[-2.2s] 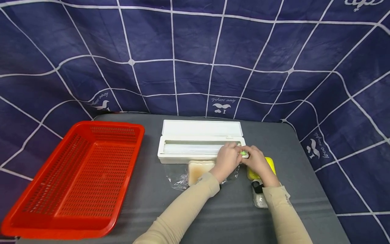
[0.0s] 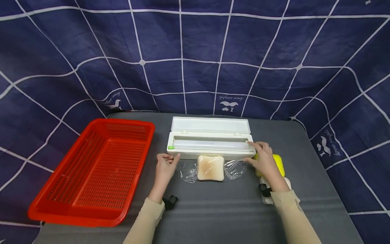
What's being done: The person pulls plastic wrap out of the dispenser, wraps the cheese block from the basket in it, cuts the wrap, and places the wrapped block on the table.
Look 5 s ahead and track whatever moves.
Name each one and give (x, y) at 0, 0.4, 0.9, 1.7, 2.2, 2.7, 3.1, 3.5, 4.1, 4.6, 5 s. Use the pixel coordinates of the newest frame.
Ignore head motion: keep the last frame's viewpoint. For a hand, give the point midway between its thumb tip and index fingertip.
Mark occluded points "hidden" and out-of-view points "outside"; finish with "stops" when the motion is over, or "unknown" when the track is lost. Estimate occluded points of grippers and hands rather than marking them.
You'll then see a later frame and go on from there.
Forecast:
toast-colored cheese block: (210, 168) (210, 168) (210, 168) (210, 168) (210, 168) (210, 168) (210, 168) (210, 168) (212, 175) (212, 181) (212, 181)
clear plastic wrap sheet: (211, 168) (212, 168) (212, 168) (211, 170) (211, 171) (211, 170) (211, 170) (211, 170) (212, 175) (213, 181) (213, 181)
left hand: (170, 157) (175, 159) (178, 160) (175, 169) (178, 169) (178, 164) (182, 165) (184, 161) (194, 167) (193, 173) (195, 180)
right hand: (247, 152) (248, 161) (243, 163) (238, 171) (238, 170) (238, 167) (235, 169) (235, 165) (229, 168) (229, 175) (229, 179)

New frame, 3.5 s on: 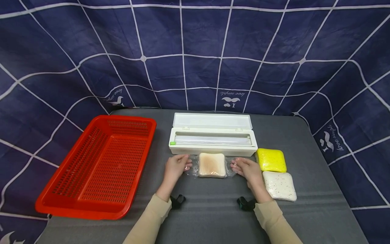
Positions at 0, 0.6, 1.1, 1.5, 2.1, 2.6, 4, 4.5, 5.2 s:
toast-colored cheese block: (212, 165) (213, 171) (214, 177) stops
clear plastic wrap sheet: (212, 166) (213, 171) (214, 177) stops
left hand: (186, 157) (195, 163) (195, 169) (197, 176) (198, 177) (197, 176) (193, 174) (205, 170) (217, 193)
right hand: (236, 161) (231, 163) (230, 171) (230, 175) (227, 180) (217, 181) (220, 179) stops

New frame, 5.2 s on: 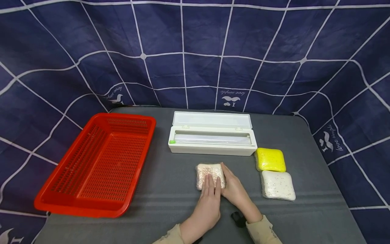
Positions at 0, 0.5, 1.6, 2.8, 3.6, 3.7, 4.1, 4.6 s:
toast-colored cheese block: (211, 176) (210, 176) (210, 177) (211, 170) (211, 181) (211, 181) (211, 181) (220, 185)
clear plastic wrap sheet: (211, 176) (210, 176) (210, 177) (211, 170) (211, 181) (211, 181) (211, 181) (220, 185)
left hand: (216, 192) (215, 181) (203, 170) (199, 167) (197, 196) (197, 196) (192, 185) (182, 176)
right hand: (218, 177) (218, 178) (213, 170) (222, 170) (220, 191) (220, 189) (216, 183) (224, 187)

